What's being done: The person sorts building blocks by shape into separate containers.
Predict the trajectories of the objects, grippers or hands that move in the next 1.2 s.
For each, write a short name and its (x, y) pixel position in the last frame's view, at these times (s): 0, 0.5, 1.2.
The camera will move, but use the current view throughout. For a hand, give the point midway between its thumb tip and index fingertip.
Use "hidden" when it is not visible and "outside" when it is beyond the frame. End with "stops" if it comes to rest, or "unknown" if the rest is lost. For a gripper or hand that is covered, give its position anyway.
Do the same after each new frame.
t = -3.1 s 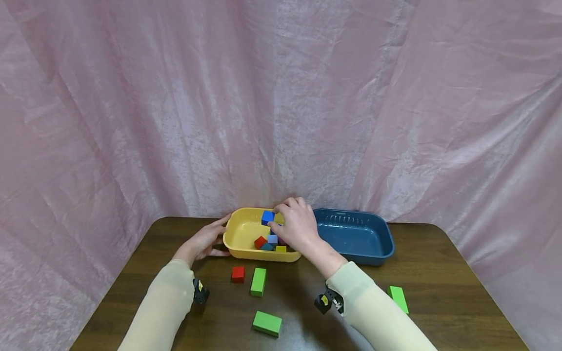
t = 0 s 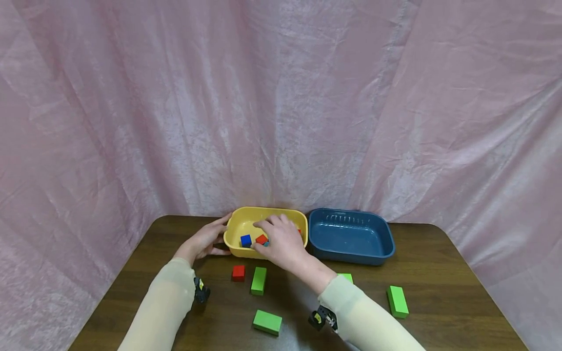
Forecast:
right hand: (251, 236) (248, 245) (241, 267)

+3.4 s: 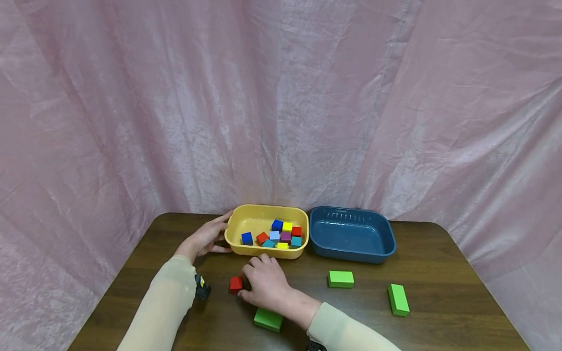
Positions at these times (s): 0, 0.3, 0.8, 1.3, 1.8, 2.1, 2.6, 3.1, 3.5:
red cube: (235, 284) (236, 284) (236, 284) (238, 283) (242, 273) (246, 263) (251, 247) (261, 227) (261, 220)
right hand: (239, 284) (239, 285) (240, 284) (241, 282) (245, 273) (248, 264) (254, 247) (263, 227) (263, 221)

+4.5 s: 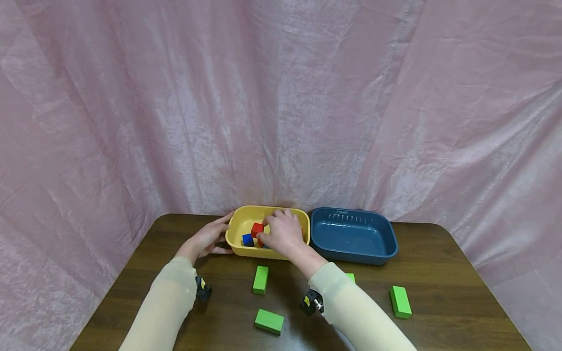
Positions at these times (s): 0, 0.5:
red cube: (257, 230) (253, 244)

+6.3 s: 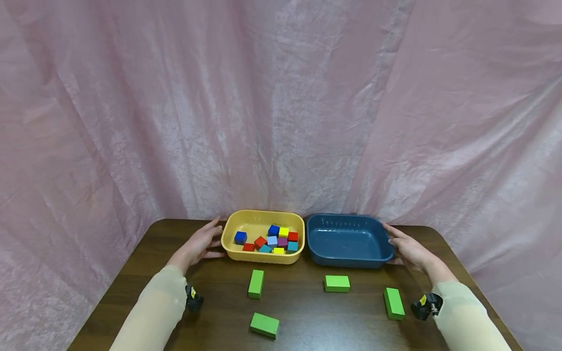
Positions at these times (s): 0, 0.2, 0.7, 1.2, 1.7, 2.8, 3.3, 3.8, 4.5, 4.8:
green rectangular block: (264, 325) (264, 325) (264, 325) (264, 325) (264, 325) (264, 326) (268, 317) (285, 285) (302, 257) (308, 250)
left hand: (219, 221) (207, 215) (208, 221) (232, 273) (256, 319) (265, 325) (270, 317) (284, 286) (302, 257) (308, 249)

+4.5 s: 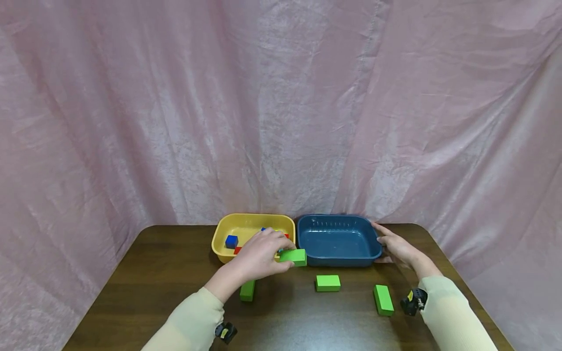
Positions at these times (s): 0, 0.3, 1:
green rectangular block: (292, 257) (298, 250) (307, 241)
left hand: (292, 258) (297, 250) (306, 240)

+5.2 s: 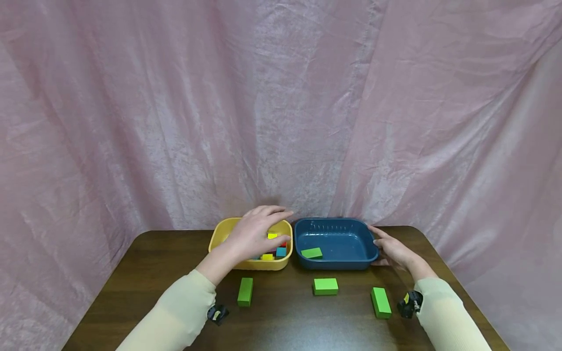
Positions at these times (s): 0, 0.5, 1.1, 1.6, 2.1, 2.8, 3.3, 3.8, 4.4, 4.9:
green rectangular block: (245, 292) (245, 292) (245, 292) (245, 292) (245, 292) (245, 292) (245, 296) (253, 296) (275, 272) (288, 262)
left hand: (289, 225) (274, 247) (256, 276) (239, 290) (241, 289) (245, 289) (245, 296) (253, 295) (274, 272) (286, 261)

